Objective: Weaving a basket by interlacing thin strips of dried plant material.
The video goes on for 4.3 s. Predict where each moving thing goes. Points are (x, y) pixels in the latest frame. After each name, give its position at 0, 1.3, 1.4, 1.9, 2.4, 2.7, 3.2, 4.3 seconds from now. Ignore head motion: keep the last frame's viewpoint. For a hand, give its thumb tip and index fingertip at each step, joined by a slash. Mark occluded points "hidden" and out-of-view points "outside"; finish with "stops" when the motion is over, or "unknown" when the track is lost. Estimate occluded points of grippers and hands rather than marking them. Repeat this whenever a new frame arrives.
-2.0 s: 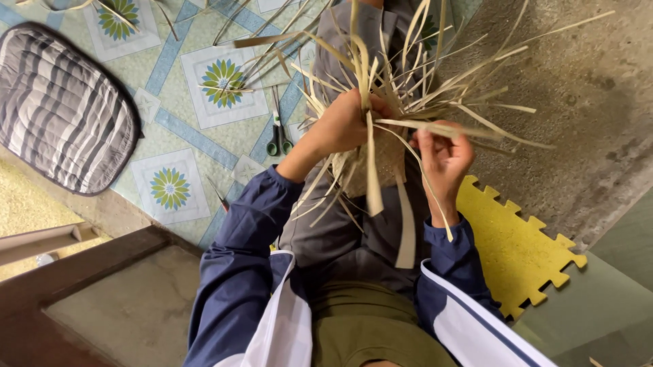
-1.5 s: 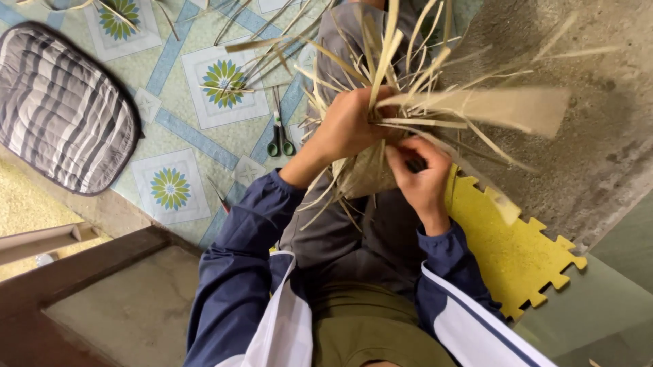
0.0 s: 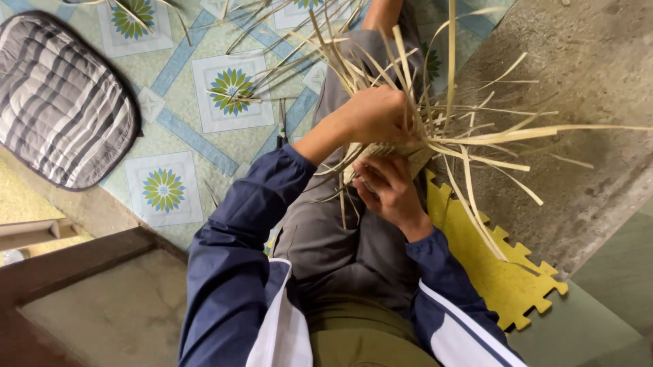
left hand: (414, 143)/(403, 131) (418, 140)/(419, 127) (421, 146)/(418, 130) (415, 138)/(417, 135) (412, 136)/(421, 134) (415, 138)/(420, 133) (409, 136)/(418, 129) (408, 136)/(411, 130)
right hand: (352, 179)/(352, 168) (404, 149)/(427, 142) (403, 151)/(426, 144) (419, 144)/(426, 133) (424, 146)/(430, 145) (415, 145)/(433, 142) (408, 150)/(422, 138) (422, 143)/(431, 150)

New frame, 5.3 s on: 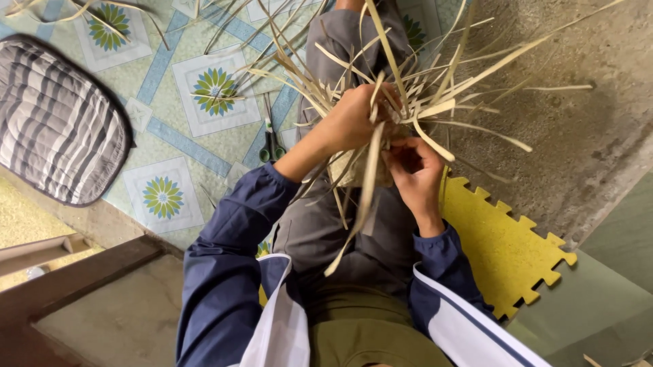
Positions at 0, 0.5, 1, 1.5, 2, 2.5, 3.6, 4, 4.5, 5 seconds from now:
left hand: (397, 131)/(399, 110) (367, 105)/(364, 105) (371, 129)/(373, 119) (382, 128)/(382, 125) (377, 142)/(380, 132) (373, 132)/(377, 114) (373, 141)/(374, 121) (391, 122)/(390, 96) (374, 121)/(374, 116) (388, 128)/(380, 133)
right hand: (380, 153)/(392, 146) (353, 167)/(359, 150) (376, 140)/(385, 117) (384, 131)/(393, 120) (393, 133)/(401, 127) (385, 139)/(394, 134) (370, 146)/(387, 139) (381, 139)/(398, 122) (391, 131)/(399, 122) (388, 136)/(406, 124)

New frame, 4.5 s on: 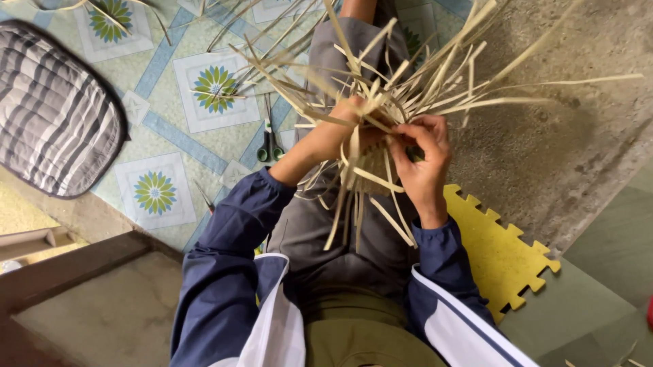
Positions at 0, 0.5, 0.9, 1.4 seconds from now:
left hand: (374, 125)/(374, 121) (388, 132)/(380, 136) (376, 138)/(383, 139) (379, 145)/(388, 146)
right hand: (390, 135)/(398, 127) (388, 139)/(405, 128) (423, 135)/(450, 122) (387, 146)/(393, 143)

